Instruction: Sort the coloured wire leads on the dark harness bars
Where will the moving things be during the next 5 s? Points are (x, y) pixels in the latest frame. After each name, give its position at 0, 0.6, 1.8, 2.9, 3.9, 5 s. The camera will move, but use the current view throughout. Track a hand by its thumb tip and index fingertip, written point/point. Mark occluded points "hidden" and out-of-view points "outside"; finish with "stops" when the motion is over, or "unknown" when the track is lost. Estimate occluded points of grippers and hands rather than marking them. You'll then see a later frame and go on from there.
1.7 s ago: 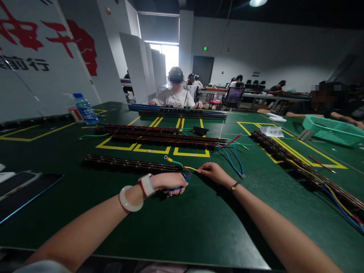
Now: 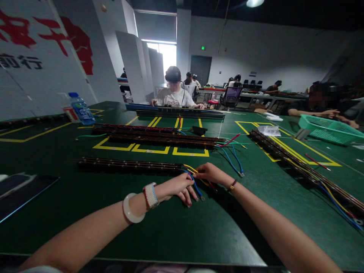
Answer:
left hand: (195, 182)/(195, 182) (193, 176)/(198, 178) (194, 175)/(198, 178) (191, 173)/(195, 178) (192, 175)/(196, 181) (190, 179)/(189, 187)
right hand: (193, 177)/(197, 178) (195, 175)/(198, 178) (201, 193)/(196, 196) (206, 165)/(206, 165) (179, 159)/(182, 160) (194, 170)/(195, 172)

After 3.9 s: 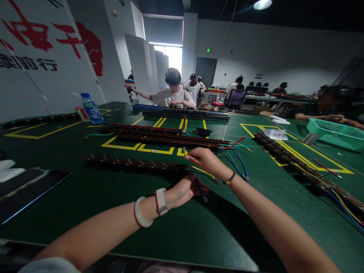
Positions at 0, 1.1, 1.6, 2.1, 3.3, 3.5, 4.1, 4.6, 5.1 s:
left hand: (197, 176)/(200, 182) (195, 180)/(194, 188) (195, 181)/(187, 187) (190, 186)/(190, 189) (197, 183)/(196, 185) (199, 177)/(205, 180) (196, 172)/(203, 175) (197, 174)/(202, 177) (198, 176)/(204, 181)
right hand: (185, 159)/(187, 161) (199, 171)/(199, 173) (199, 170)/(198, 172) (197, 163)/(187, 171) (195, 177)/(199, 179) (196, 174)/(198, 178) (200, 177)/(198, 178) (195, 182)/(197, 181) (200, 191)/(209, 189)

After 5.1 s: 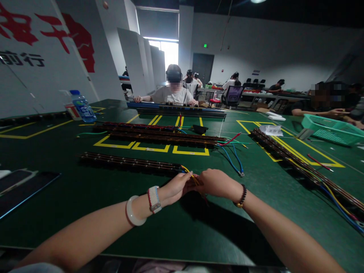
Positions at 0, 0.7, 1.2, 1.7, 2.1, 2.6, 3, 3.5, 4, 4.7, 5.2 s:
left hand: (193, 173)/(198, 178) (191, 170)/(196, 176) (191, 171)/(194, 177) (190, 170)/(196, 175) (189, 172)/(193, 177) (191, 175)/(193, 179) (191, 173)/(193, 177) (189, 178)/(180, 187) (181, 174)/(173, 176) (189, 183)/(192, 168) (186, 185)/(186, 179)
right hand: (194, 188)/(203, 186) (202, 165)/(210, 169) (201, 168)/(208, 166) (198, 176)/(193, 177) (183, 153)/(184, 155) (157, 160)/(161, 160) (191, 161)/(191, 161) (194, 168)/(195, 170) (195, 169)/(194, 170) (194, 179)/(197, 178) (193, 177)/(196, 182)

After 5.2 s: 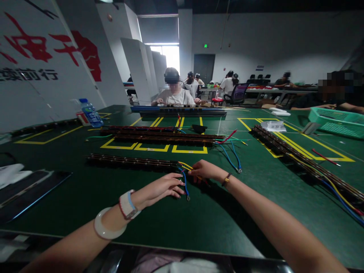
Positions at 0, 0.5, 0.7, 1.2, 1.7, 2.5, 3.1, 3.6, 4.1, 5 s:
left hand: (181, 181)/(182, 176) (190, 172)/(192, 171) (191, 167)/(195, 167) (192, 170)/(192, 171) (193, 170)/(197, 172) (192, 167)/(195, 169) (191, 168)/(195, 173) (190, 169)/(193, 175) (190, 169)/(198, 172) (190, 172)/(195, 175)
right hand: (189, 174)/(193, 179) (191, 169)/(194, 174) (193, 168)/(195, 171) (190, 175)/(192, 174) (196, 177)/(200, 177) (193, 169)/(203, 173) (199, 164)/(204, 167) (199, 163)/(203, 163) (196, 175)/(190, 176) (157, 159)/(160, 157)

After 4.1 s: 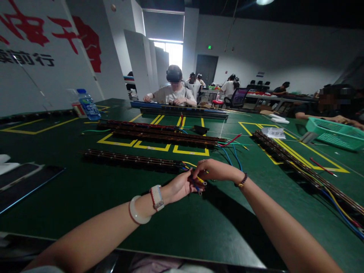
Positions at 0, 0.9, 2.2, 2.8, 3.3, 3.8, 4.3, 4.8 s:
left hand: (193, 171)/(201, 175) (193, 174)/(199, 178) (195, 181)/(188, 191) (195, 182)/(186, 193) (195, 182)/(187, 192) (195, 176)/(197, 176) (191, 168)/(199, 171) (190, 168)/(195, 170)
right hand: (200, 178)/(193, 179) (160, 158)/(162, 157) (188, 165)/(183, 155) (192, 171)/(188, 161) (189, 178)/(197, 177) (190, 170)/(194, 174) (194, 170)/(194, 173) (190, 176)/(189, 172)

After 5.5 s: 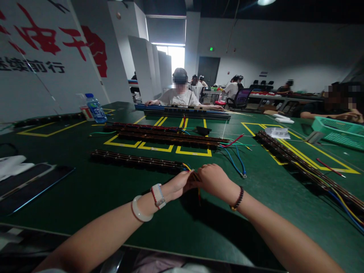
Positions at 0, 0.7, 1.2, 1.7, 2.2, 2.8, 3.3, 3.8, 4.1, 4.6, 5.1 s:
left hand: (196, 172)/(199, 175) (195, 172)/(196, 175) (195, 170)/(201, 174) (193, 169)/(198, 177) (194, 172)/(201, 173) (191, 170)/(202, 176) (195, 172)/(202, 178) (190, 173)/(196, 171) (196, 173)/(203, 180) (195, 172)/(197, 177) (196, 180)/(188, 187)
right hand: (194, 180)/(201, 178) (197, 180)/(199, 180) (203, 170)/(209, 171) (203, 164)/(209, 164) (201, 179)/(194, 178) (195, 163)/(193, 161) (176, 162)/(177, 160) (165, 167)/(165, 165) (184, 164)/(180, 157) (201, 168)/(198, 164) (201, 168)/(197, 166)

